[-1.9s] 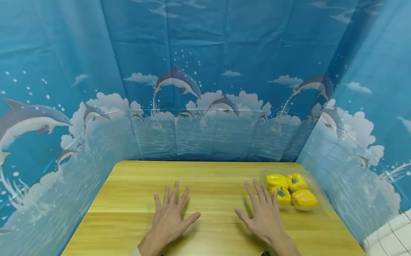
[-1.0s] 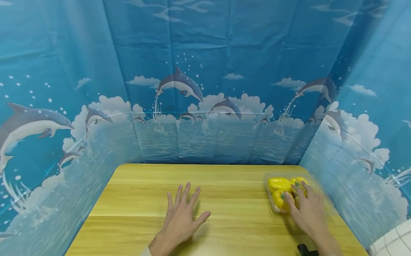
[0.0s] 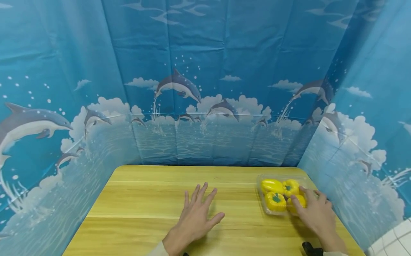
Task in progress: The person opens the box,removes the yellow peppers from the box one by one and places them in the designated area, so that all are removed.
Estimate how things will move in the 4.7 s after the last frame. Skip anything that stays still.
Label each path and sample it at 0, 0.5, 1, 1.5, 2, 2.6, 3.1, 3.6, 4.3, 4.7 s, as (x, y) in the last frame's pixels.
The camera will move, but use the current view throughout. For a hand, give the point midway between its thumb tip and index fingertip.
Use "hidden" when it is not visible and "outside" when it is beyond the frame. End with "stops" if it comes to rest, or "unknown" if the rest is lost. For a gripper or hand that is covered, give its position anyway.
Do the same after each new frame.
clear plastic clamshell box: (285, 195) (278, 197) (265, 201) (260, 204) (254, 205) (246, 206) (242, 206) (236, 206) (229, 206) (223, 206)
yellow bell pepper: (297, 203) (290, 206) (277, 209) (272, 212) (266, 213) (258, 214) (255, 215) (249, 215) (240, 215) (235, 214)
left hand: (227, 199) (240, 203) (256, 211) (254, 212) (247, 215) (239, 216) (234, 216) (227, 215) (217, 214) (212, 214)
right hand: (303, 190) (296, 191) (283, 195) (277, 198) (271, 200) (263, 201) (259, 201) (254, 202) (246, 202) (241, 202)

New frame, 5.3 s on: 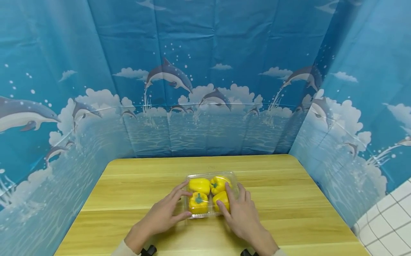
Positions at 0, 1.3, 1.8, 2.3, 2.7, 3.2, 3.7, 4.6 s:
left hand: (199, 204) (195, 204) (191, 200) (190, 206) (189, 209) stops
right hand: (227, 192) (224, 193) (224, 192) (218, 195) (202, 205) (193, 212) (191, 212) (191, 218)

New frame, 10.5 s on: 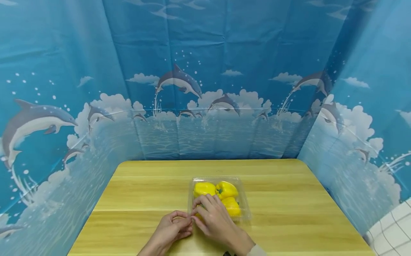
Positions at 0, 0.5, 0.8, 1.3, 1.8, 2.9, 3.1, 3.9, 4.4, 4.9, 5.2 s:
left hand: (197, 218) (196, 218) (195, 214) (193, 211) (192, 211) (191, 211) (192, 210) (200, 204) stops
right hand: (198, 216) (209, 212) (221, 207) (236, 203) (241, 198) (248, 177) (247, 176) (244, 176) stops

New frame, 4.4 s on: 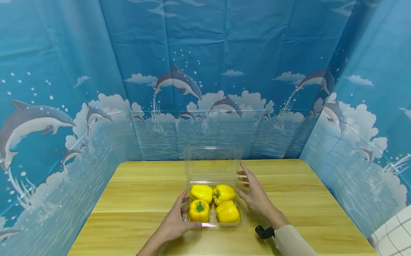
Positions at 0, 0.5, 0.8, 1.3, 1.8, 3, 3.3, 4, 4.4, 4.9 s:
right hand: (244, 176) (244, 176) (244, 178) (244, 179) (243, 181) (243, 181) (243, 181) (242, 183) (241, 185) (239, 188)

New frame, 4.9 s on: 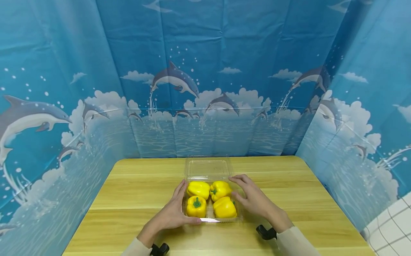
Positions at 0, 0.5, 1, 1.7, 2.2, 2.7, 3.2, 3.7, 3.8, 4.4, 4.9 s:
yellow bell pepper: (225, 208) (225, 208) (224, 207) (222, 208) (219, 207) (218, 208) (217, 208) (216, 213) stops
right hand: (236, 185) (234, 197) (232, 202) (228, 206) (223, 204) (220, 205) (219, 207) (217, 210) stops

